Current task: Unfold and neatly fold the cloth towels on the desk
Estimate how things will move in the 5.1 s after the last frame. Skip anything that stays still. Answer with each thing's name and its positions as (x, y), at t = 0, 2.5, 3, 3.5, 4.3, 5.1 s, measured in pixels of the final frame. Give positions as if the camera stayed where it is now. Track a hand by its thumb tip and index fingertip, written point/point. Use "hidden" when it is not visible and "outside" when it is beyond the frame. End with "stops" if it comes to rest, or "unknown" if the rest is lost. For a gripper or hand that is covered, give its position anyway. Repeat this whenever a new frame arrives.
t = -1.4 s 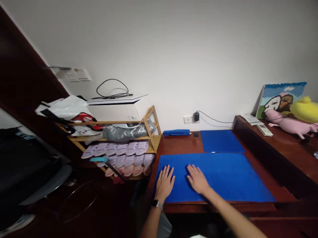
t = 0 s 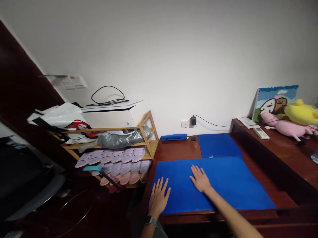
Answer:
blue cloth towel: (211, 183) (211, 183) (194, 188) (167, 194) (174, 194) (195, 194)
left hand: (168, 188)/(167, 178) (264, 201)/(269, 198) (235, 189)/(230, 186) (151, 204)/(153, 205) (147, 216)/(151, 210) (163, 174)/(159, 177)
right hand: (191, 176)/(191, 167) (243, 158)/(239, 157) (225, 148)/(225, 148) (161, 160)/(158, 160) (166, 164)/(163, 164) (222, 157)/(219, 155)

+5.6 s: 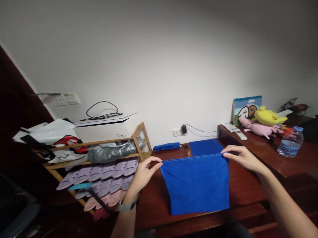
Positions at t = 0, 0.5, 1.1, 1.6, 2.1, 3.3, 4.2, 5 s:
blue cloth towel: (196, 184) (197, 177) (192, 189) (188, 188) (180, 192) (184, 187) stops
left hand: (161, 163)/(161, 163) (162, 164)/(162, 163) (162, 156)/(162, 156) (180, 188)/(181, 180) (179, 201)/(176, 194) (183, 183)/(180, 175) (173, 172)/(171, 166) (197, 174)/(196, 168)
right hand: (223, 155)/(221, 156) (230, 159)/(230, 160) (205, 148)/(204, 149) (194, 189)/(197, 181) (191, 185)/(187, 177) (197, 172)/(199, 165) (198, 169)/(200, 163) (198, 173)/(199, 166)

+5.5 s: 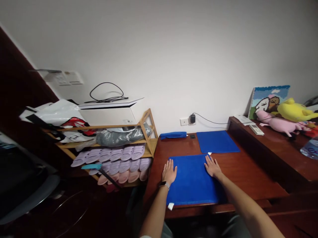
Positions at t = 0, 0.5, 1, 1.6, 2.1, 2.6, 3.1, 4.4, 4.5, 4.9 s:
left hand: (175, 166)/(172, 160) (187, 167)/(186, 160) (183, 173)/(178, 165) (178, 174)/(175, 166) (195, 178)/(192, 169) (173, 184)/(169, 174) (213, 186)/(211, 175) (170, 191)/(169, 181) (168, 198)/(168, 190) (162, 214)/(168, 207)
right hand: (205, 163)/(206, 156) (208, 169)/(208, 162) (208, 169)/(208, 162) (207, 175)/(208, 166) (208, 175)/(208, 166) (209, 180)/(210, 171) (211, 188)/(211, 177) (205, 163)/(204, 157) (207, 170)/(204, 165) (225, 209)/(216, 200)

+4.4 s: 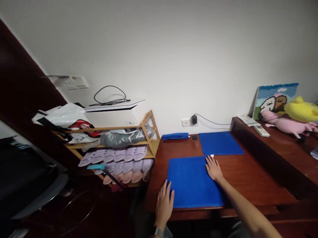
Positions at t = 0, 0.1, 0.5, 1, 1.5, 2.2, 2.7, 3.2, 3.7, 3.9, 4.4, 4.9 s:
blue cloth towel: (193, 181) (193, 181) (193, 184) (204, 187) (237, 191) (220, 131) (218, 139) (219, 143) stops
blue cloth towel: (175, 136) (175, 136) (175, 136) (175, 136) (175, 136) (175, 136) (175, 136) (175, 136) (175, 136) (176, 137) (176, 147) (179, 153)
left hand: (171, 193)/(171, 183) (170, 201)/(170, 192) (163, 217)/(169, 210) (165, 200)/(172, 193) (192, 156)/(194, 157) (204, 139)/(206, 140) (204, 154)/(207, 153) (167, 161)/(167, 158) (167, 163)/(168, 158) (167, 163)/(168, 158) (168, 160)/(171, 158) (187, 169)/(183, 160)
right hand: (207, 165)/(206, 159) (210, 173)/(207, 168) (228, 214)/(219, 205) (252, 196)/(237, 185) (261, 159)/(253, 156) (245, 138)/(242, 137) (240, 152)/(239, 150) (224, 152)/(222, 150) (183, 143)/(180, 142) (182, 141)/(180, 139) (183, 126)/(176, 121) (182, 140)/(179, 129)

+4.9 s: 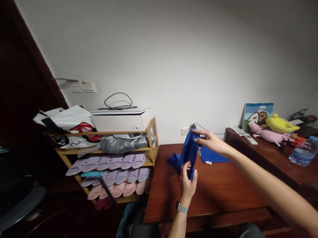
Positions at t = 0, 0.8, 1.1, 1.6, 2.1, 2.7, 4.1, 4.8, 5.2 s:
blue cloth towel: (187, 153) (193, 168) (188, 172) (214, 183) (209, 150) (204, 179) (207, 180) stops
left hand: (194, 168)/(189, 161) (185, 152)/(190, 143) (167, 139)/(169, 137) (151, 149)/(150, 151) (161, 135)/(159, 136) (159, 198)/(161, 198) (168, 175)/(167, 168) (166, 173)/(164, 167) (167, 174)/(165, 167)
right hand: (194, 139)/(189, 131) (198, 166)/(198, 167) (208, 183)/(212, 181) (256, 186)/(264, 188) (253, 141)/(253, 142) (251, 192)/(247, 191) (196, 172)/(195, 166) (231, 168)/(233, 163) (216, 165)/(217, 160)

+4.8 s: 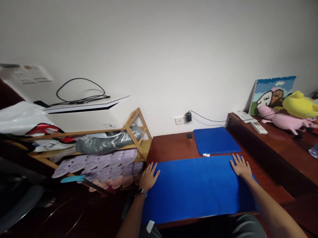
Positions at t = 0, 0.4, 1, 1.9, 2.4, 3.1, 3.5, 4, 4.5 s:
left hand: (159, 171)/(157, 163) (159, 171)/(157, 163) (159, 170)/(157, 163) (158, 170)/(156, 163) (158, 170)/(155, 163) (160, 190)/(160, 178) unknown
right hand: (231, 161)/(233, 154) (214, 160)/(215, 153) (226, 161)/(228, 154) (172, 173)/(173, 163) (235, 161)/(237, 155) (172, 186)/(173, 174) (206, 185)/(207, 173) (246, 183)/(249, 174) (185, 169)/(186, 161)

